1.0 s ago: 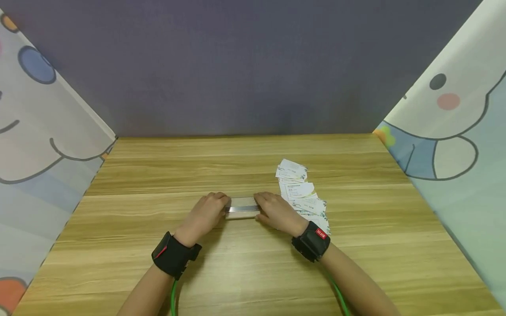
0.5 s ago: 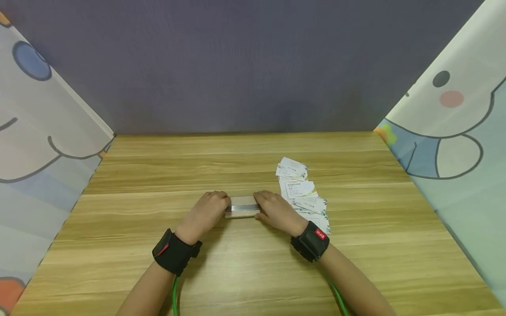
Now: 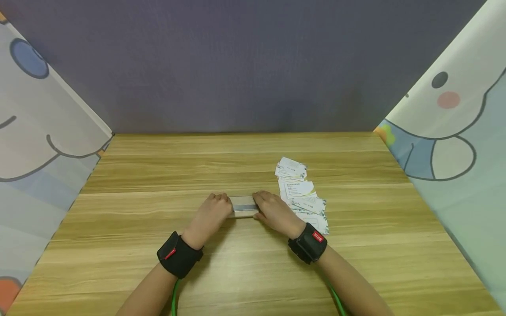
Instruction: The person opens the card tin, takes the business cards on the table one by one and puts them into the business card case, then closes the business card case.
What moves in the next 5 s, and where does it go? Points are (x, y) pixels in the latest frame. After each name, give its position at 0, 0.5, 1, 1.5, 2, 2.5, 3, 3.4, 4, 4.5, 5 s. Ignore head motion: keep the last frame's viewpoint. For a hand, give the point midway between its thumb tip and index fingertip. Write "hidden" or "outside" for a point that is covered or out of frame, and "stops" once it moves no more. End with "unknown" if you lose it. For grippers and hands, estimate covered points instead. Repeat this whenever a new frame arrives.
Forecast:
white business card with green pattern: (293, 165) (293, 165) (293, 165) (293, 165) (293, 165) (293, 165) (290, 165) (291, 164) (287, 165) (260, 173) (242, 185)
left hand: (221, 209) (220, 199) (223, 185) (227, 204) unknown
right hand: (251, 208) (252, 203) (252, 204) (252, 207) (282, 189) (298, 167) (297, 168) (298, 167) (296, 161) (267, 166) (246, 179)

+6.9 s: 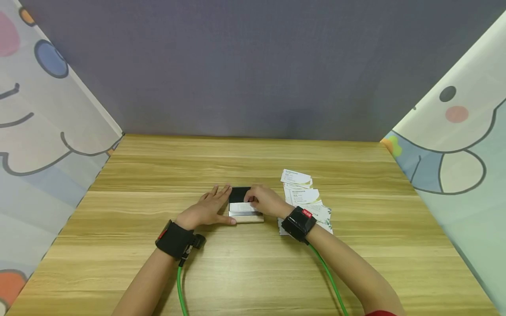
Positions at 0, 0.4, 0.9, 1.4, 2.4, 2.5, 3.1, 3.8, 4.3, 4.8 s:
white business card with yellow curve: (296, 176) (296, 176) (296, 176) (296, 176) (294, 177) (294, 177) (294, 175) (293, 176) (278, 179) (259, 186)
right hand: (247, 206) (246, 207) (257, 195) (290, 179) (303, 179) (303, 179) (303, 178) (304, 172) (287, 174) (266, 180)

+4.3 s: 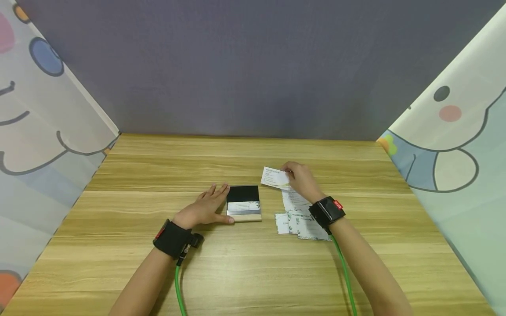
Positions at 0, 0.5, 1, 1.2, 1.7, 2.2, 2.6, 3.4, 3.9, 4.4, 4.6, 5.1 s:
white business card with yellow curve: (276, 178) (257, 185) (246, 191) (245, 192) (244, 199) (243, 205) stops
right hand: (284, 173) (264, 179) (253, 185) (250, 186) (248, 191) (247, 198) (247, 201) (247, 205) (251, 198) (270, 187) (278, 184) (297, 180)

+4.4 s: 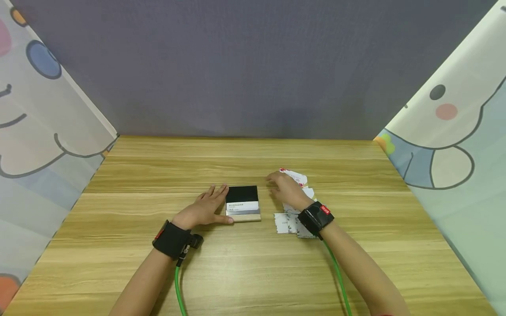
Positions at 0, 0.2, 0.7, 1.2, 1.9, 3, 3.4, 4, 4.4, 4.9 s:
white business card with red flowers: (295, 176) (295, 176) (295, 176) (289, 177) (289, 175) (283, 177) (272, 179) (254, 185) (245, 190) (242, 194)
right hand: (268, 187) (277, 184) (295, 180) (299, 180) (299, 179) (295, 172) (282, 174) (262, 180) (252, 184) (247, 186)

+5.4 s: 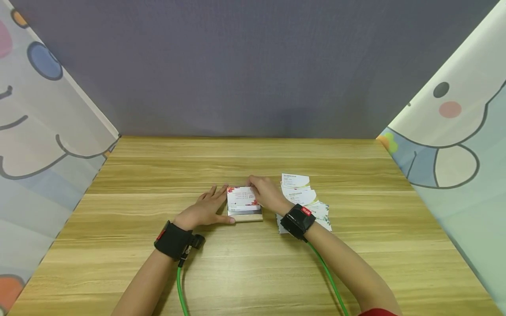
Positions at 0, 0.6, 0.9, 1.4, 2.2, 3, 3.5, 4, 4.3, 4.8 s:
white business card with red flowers: (244, 196) (244, 202) (244, 204) stops
right hand: (247, 189) (248, 196) (248, 199) (248, 202) (247, 204) (271, 188) (291, 183) (298, 183) stops

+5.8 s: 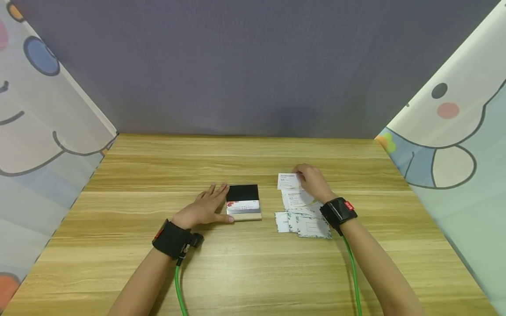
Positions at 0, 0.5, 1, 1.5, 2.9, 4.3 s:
white business card with yellow curve: (290, 181) (280, 180) (267, 181) (252, 186) (243, 198) (243, 207)
right hand: (297, 175) (287, 174) (272, 176) (256, 180) (243, 191) (243, 204)

